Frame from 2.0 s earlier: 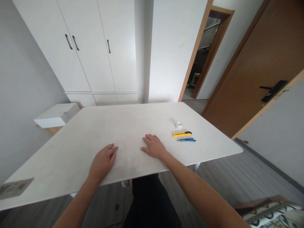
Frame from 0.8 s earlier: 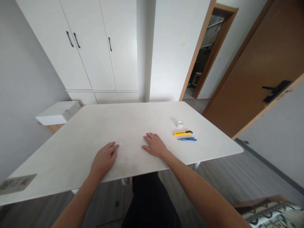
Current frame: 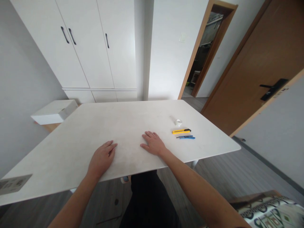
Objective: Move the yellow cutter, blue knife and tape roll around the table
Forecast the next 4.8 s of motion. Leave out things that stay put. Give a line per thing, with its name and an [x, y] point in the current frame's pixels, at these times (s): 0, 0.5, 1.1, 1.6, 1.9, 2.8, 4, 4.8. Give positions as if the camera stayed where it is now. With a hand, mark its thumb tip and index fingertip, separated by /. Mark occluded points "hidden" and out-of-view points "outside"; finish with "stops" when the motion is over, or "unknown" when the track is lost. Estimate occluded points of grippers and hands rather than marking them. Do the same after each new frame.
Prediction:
yellow box cutter: [181, 131] [181, 131] [181, 131] [180, 131] [179, 129] [109, 126] [79, 146] [79, 146]
blue utility knife: [186, 137] [186, 137] [186, 137] [184, 134] [182, 132] [127, 134] [62, 157] [62, 157]
right hand: [141, 145]/[142, 136] [142, 144]/[143, 136] [175, 138]/[171, 137] [181, 132]/[178, 129] [181, 133]/[179, 130] [109, 133]/[113, 128] unknown

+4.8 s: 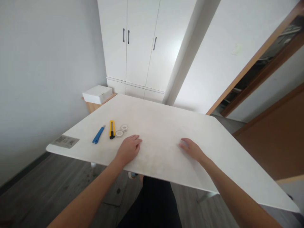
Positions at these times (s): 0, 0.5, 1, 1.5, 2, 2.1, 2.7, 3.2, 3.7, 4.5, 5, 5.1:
right hand: [180, 144]/[179, 140] [182, 157]/[184, 145] stops

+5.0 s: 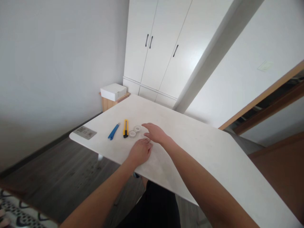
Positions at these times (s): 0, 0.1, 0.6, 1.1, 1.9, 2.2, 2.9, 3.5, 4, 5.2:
small clear tape roll: [137, 129] [137, 129] [135, 129] [135, 130] [129, 132] [129, 132] [130, 134] [130, 134] [130, 135] [171, 149]
small clear tape roll: [133, 134] [133, 134] [133, 134] [133, 134] [133, 134] [133, 134] [131, 136] [131, 136] [130, 137] [172, 151]
left hand: [151, 148]/[153, 148] [151, 148]/[152, 147] [151, 148]/[152, 147] [151, 148]/[152, 147] [150, 148]/[150, 148] [150, 148]/[151, 147] [150, 148]/[151, 143] [150, 148]/[149, 146] [149, 148]/[150, 142] [151, 147]/[152, 145]
right hand: [146, 134]/[141, 126] [140, 132]/[134, 124] [138, 132]/[133, 127] [137, 132]/[132, 129] [130, 137]/[126, 131] [132, 137]/[127, 132] [132, 138]/[127, 133] [132, 138]/[128, 133] [131, 138]/[127, 134] [174, 155]/[169, 148]

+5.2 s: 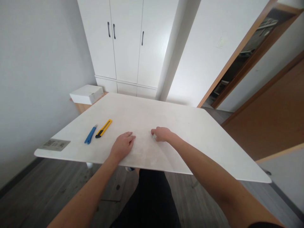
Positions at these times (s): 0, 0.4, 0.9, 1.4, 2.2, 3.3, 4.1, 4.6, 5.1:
small clear tape roll: [154, 135] [156, 134] [157, 134] [157, 134] [155, 134] [156, 134] [155, 135] [194, 131] [195, 133]
small clear tape roll: [155, 137] [157, 136] [156, 136] [156, 136] [155, 136] [156, 137] [154, 137] [194, 133] [194, 134]
right hand: [157, 140]/[152, 135] [159, 142]/[154, 130] [175, 144]/[173, 138] [161, 138]/[161, 130] [156, 137]/[155, 132] [160, 141]/[154, 130] [157, 141]/[153, 134] [195, 136]/[192, 131] [193, 135]/[193, 128]

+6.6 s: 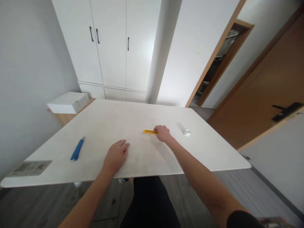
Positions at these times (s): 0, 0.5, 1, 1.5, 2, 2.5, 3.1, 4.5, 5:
yellow box cutter: [152, 132] [190, 140] stops
blue utility knife: [78, 149] [78, 149] [78, 149] [76, 148] [110, 130] [196, 147] stops
right hand: [158, 134]/[154, 132] [196, 142]/[191, 139] [186, 139]/[182, 137] [71, 152]/[79, 147] [110, 134]/[108, 136] [200, 150]/[197, 147] [171, 147]/[168, 142] [154, 149]/[155, 140] [154, 149]/[155, 139]

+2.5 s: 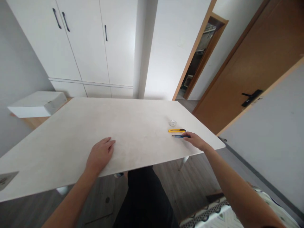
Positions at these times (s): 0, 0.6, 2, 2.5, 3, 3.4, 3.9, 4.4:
right hand: [184, 138]/[181, 136] [158, 138]/[155, 134] [141, 143]/[142, 134] [141, 143]/[142, 134] unknown

